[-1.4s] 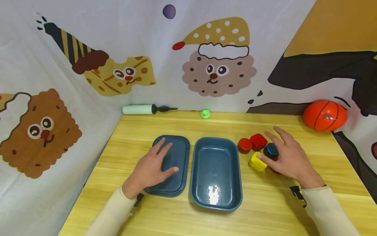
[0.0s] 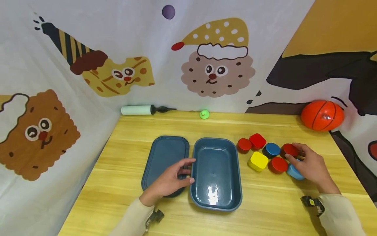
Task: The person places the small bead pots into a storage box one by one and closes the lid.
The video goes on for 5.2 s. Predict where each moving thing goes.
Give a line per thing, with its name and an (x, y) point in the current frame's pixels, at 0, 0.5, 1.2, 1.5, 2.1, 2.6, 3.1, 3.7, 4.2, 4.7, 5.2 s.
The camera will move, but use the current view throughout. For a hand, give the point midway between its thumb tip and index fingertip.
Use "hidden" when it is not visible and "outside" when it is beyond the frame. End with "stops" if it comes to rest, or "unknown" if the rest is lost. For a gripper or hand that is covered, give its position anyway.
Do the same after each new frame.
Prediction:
red round bead pot: (289, 151) (293, 147) (263, 144) (244, 148) (213, 176) (201, 193) stops
right hand: (291, 150) (296, 145) (266, 144) (246, 150) (211, 177) (200, 195) (205, 182) (243, 160) (276, 155) (294, 159) (298, 165)

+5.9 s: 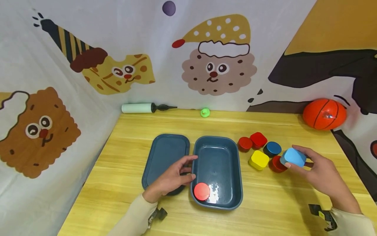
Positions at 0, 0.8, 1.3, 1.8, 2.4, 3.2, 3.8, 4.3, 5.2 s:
light blue square bead pot: (293, 158) (242, 159) (224, 176) (219, 191) stops
right hand: (290, 156) (239, 159) (219, 177) (215, 195) (215, 187) (251, 151) (276, 149) (278, 154) (279, 159)

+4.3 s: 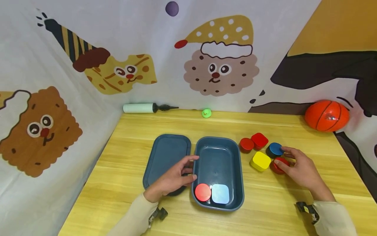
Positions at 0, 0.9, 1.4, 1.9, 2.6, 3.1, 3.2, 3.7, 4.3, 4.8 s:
red round bead pot: (280, 166) (282, 161) (266, 151) (236, 150) (212, 165) (203, 175) stops
right hand: (279, 155) (280, 160) (265, 151) (235, 152) (208, 167) (201, 176) (201, 176) (206, 168) (241, 146) (267, 139)

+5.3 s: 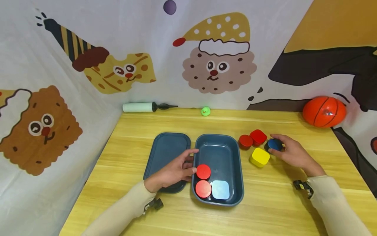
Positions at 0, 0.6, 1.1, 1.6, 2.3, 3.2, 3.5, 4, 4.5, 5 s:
blue round bead pot: (274, 146) (277, 138) (265, 136) (240, 142) (219, 165) (219, 173) stops
right hand: (271, 142) (275, 136) (262, 134) (237, 142) (215, 166) (215, 171) (223, 162) (242, 140) (258, 129) (260, 137)

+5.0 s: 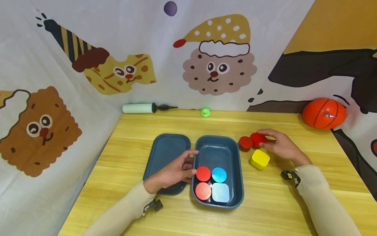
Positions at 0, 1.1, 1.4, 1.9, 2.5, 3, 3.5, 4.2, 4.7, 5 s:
red square bead pot: (258, 140) (257, 135) (246, 136) (228, 140) (211, 149) (204, 156) stops
right hand: (260, 139) (258, 134) (248, 135) (228, 140) (210, 149) (204, 158) (205, 154) (233, 138) (255, 143) (257, 149)

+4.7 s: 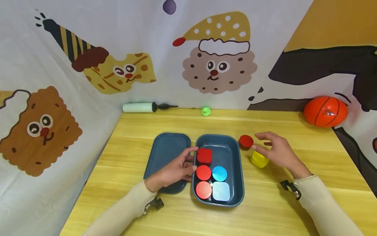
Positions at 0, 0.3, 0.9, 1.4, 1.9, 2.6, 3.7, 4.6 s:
yellow square bead pot: (259, 159) (259, 159) (260, 156) (257, 146) (245, 139) (222, 150) (220, 158) (220, 158)
right hand: (255, 141) (258, 148) (258, 156) (255, 144) (242, 138) (219, 151) (221, 150) (245, 132)

